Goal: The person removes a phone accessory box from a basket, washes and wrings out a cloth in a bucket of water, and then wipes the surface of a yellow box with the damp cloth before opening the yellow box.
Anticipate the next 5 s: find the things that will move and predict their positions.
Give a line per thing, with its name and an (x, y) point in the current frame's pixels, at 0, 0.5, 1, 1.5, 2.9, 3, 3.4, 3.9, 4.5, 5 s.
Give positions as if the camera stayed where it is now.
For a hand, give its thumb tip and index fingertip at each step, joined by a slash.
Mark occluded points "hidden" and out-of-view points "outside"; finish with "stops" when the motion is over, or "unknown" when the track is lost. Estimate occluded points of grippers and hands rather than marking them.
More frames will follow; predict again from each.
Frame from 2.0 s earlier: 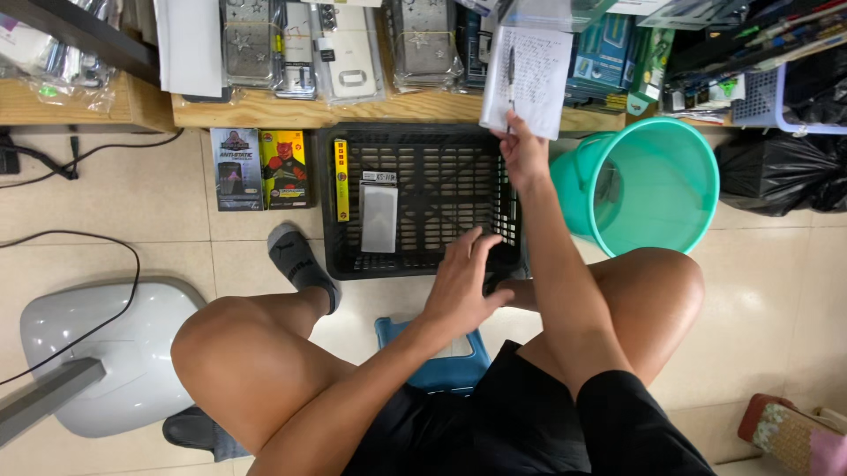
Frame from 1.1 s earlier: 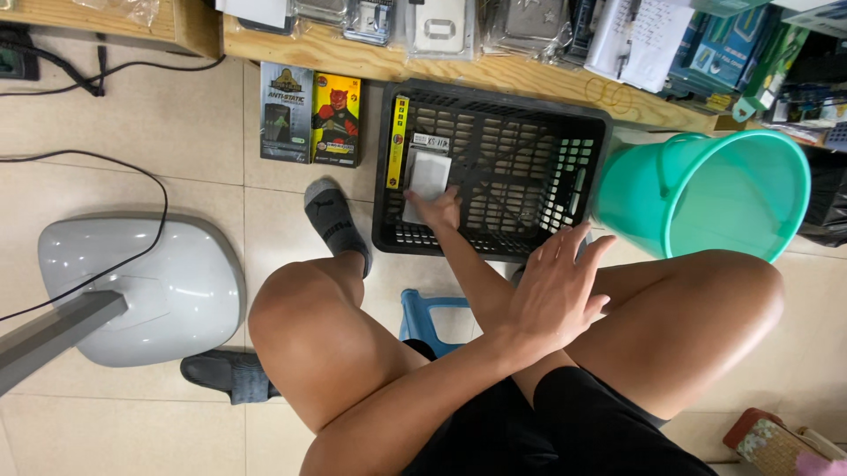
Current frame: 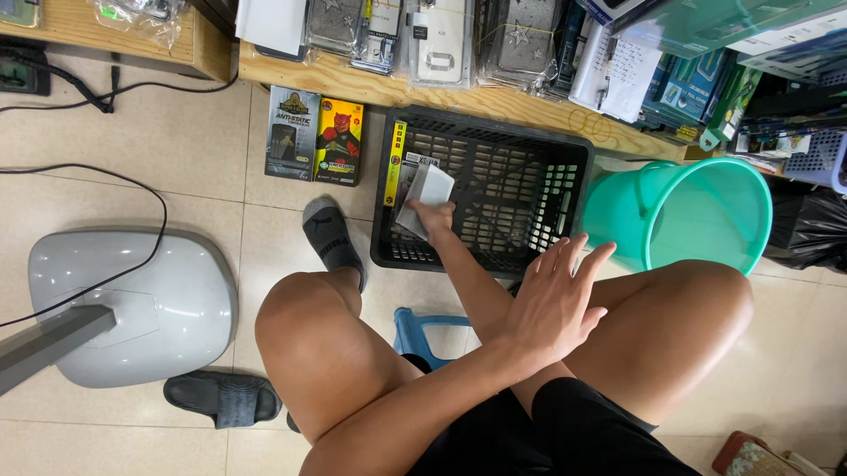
stack of white screen protector sleeves: (427, 198) (422, 200) (430, 201) (503, 200) outside outside (810, 420) outside (805, 282) outside
black and silver antistatic glass box with handwritten label: (412, 178) (412, 178) (407, 189) (464, 183) (587, 329) (592, 333) (586, 270) (552, 233) (541, 214) (531, 217)
left hand: (598, 312)/(611, 246) (601, 316)/(617, 252) (603, 318)/(616, 259) (588, 254)/(581, 194) (657, 329)/(678, 332) (664, 340)/(687, 332) (652, 303)/(652, 221) (568, 270)/(600, 277) (562, 235)/(614, 255) (597, 263)/(628, 278)
right hand: (404, 197)/(450, 203) (398, 203)/(433, 208) (404, 206)/(445, 203) (465, 199)/(494, 195) (687, 363)/(710, 366) (680, 374)/(718, 372) (655, 335)/(677, 334) outside/(828, 216) (696, 248)/(677, 192) (798, 278)/(807, 226)

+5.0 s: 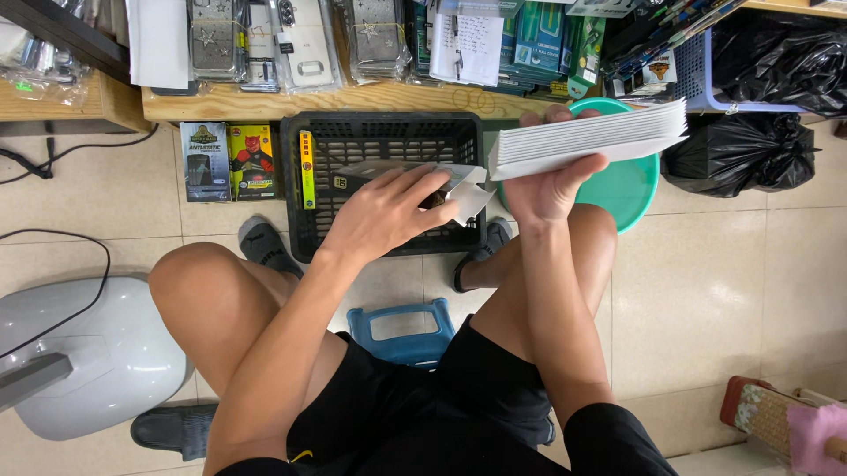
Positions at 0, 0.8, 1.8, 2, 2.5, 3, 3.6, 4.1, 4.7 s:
stack of white screen protector sleeves: (588, 140) (546, 216) (539, 203) (545, 217) (556, 238) (575, 187) (562, 189) (572, 218) (556, 196)
black and silver antistatic glass box with handwritten label: (404, 181) (396, 180) (406, 198) (386, 182) (388, 172) (431, 215) (430, 215) (423, 220) (427, 231)
left hand: (438, 195)/(457, 199) (421, 196)/(439, 207) (425, 203)/(430, 209) (427, 201)/(433, 211) (419, 213)/(444, 218) (443, 213)/(450, 213) (449, 215)/(447, 215) (450, 233)/(456, 228) (448, 230)/(438, 225)
right hand: (598, 165)/(590, 119) (543, 260)/(546, 212) (529, 241)/(533, 196) (533, 260)/(542, 217) (547, 276)/(558, 249) (587, 219)/(585, 173) (583, 227)/(571, 178) (584, 261)/(580, 220) (568, 237)/(560, 189)

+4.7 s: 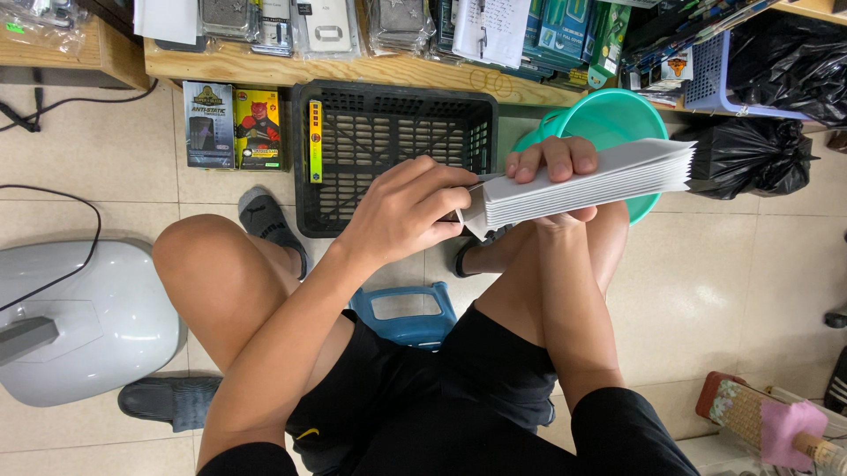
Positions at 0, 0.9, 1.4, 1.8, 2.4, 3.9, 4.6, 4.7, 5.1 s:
stack of white screen protector sleeves: (586, 181) (558, 190) (560, 195) (572, 200) (552, 197) (491, 140) (468, 170) (462, 170) hidden
black and silver antistatic glass box with handwritten label: (457, 208) (443, 212) (446, 211) (450, 219) (450, 227) (443, 161) (445, 168) stops
left hand: (477, 208)/(470, 202) (467, 207)/(468, 204) (473, 213)/(482, 198) (480, 219)/(491, 208) (472, 244)/(465, 220) (467, 184)/(450, 115) (473, 201)/(452, 133) (474, 199)/(448, 133) (480, 192)/(455, 143)
right hand: (594, 224)/(592, 175) (539, 227)/(540, 184) (541, 234)/(544, 191) (555, 249)/(558, 204) (547, 237)/(540, 191) (467, 159)/(473, 133) (489, 163)/(478, 158) (471, 167)/(466, 162) (470, 169)/(472, 163)

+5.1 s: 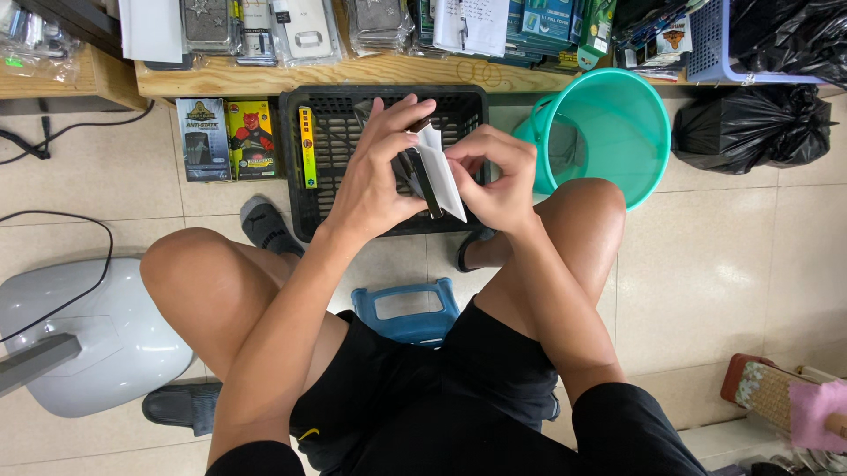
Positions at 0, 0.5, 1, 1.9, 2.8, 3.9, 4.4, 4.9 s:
black and silver antistatic glass box with handwritten label: (417, 167) (419, 172) (421, 170) (423, 168) (421, 169) (406, 142) (407, 147) (411, 148)
left hand: (460, 187)/(424, 140) (445, 194)/(437, 159) (450, 185)/(434, 152) (449, 178)/(432, 143) (458, 187)/(425, 142) (431, 167)/(398, 107) (437, 162)/(404, 107) (438, 160)/(418, 123)
right hand: (444, 165)/(446, 158) (432, 164)/(445, 151) (436, 159)/(442, 143) (434, 169)/(435, 164) (427, 174)/(433, 148) (433, 155)/(433, 123) (427, 141)/(422, 136) (413, 151)/(427, 139)

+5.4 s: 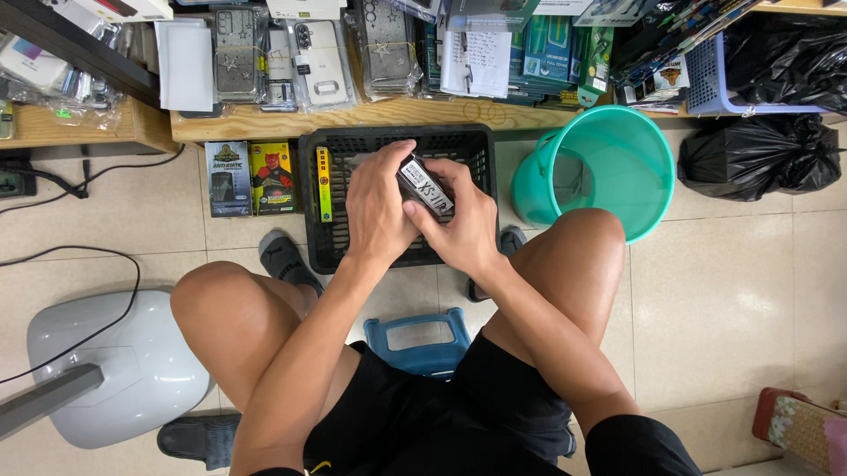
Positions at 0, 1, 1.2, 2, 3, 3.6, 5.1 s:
black and silver antistatic glass box with handwritten label: (422, 188) (416, 181) (400, 163) (397, 166) (399, 186) (401, 188) (391, 170)
left hand: (427, 191)/(406, 149) (451, 234)/(414, 140) (431, 201)/(387, 124) (418, 186)/(392, 124) (441, 211)/(429, 146) (443, 211)/(431, 148) (447, 195)/(385, 125)
right hand: (409, 203)/(432, 168) (486, 164)/(488, 123) (465, 171)/(468, 159) (472, 165)/(474, 171) (458, 171)/(457, 144) (461, 175)/(448, 144) (459, 184)/(443, 166)

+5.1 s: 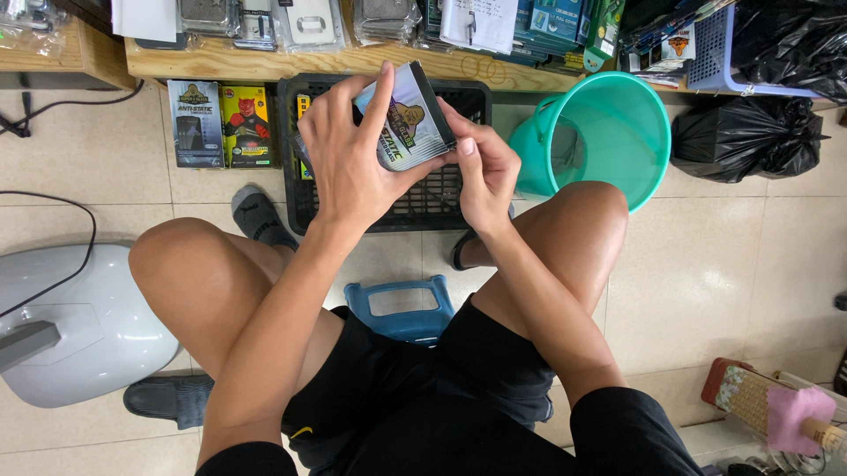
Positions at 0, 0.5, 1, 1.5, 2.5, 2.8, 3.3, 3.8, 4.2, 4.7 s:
black and silver antistatic glass box with handwritten label: (390, 123) (385, 124) (384, 127) (377, 122) (402, 123) (350, 133) (350, 146) (335, 146) (325, 145) (327, 123)
left hand: (450, 156)/(388, 68) (446, 156)/(388, 69) (427, 148)/(395, 74) (436, 143)/(382, 67) (446, 161)/(385, 70) (273, 88)/(357, 83) (286, 109)/(372, 113) (265, 116)/(330, 122) (269, 113)/(334, 107) (297, 104)/(269, 52)
right hand: (465, 143)/(448, 123) (451, 146)/(445, 120) (452, 145)/(450, 123) (433, 165)/(437, 124) (465, 171)/(461, 95) (417, 214)/(407, 152) (396, 191)/(393, 162) (388, 172)/(374, 154) (387, 154)/(380, 132) (385, 165)/(373, 181)

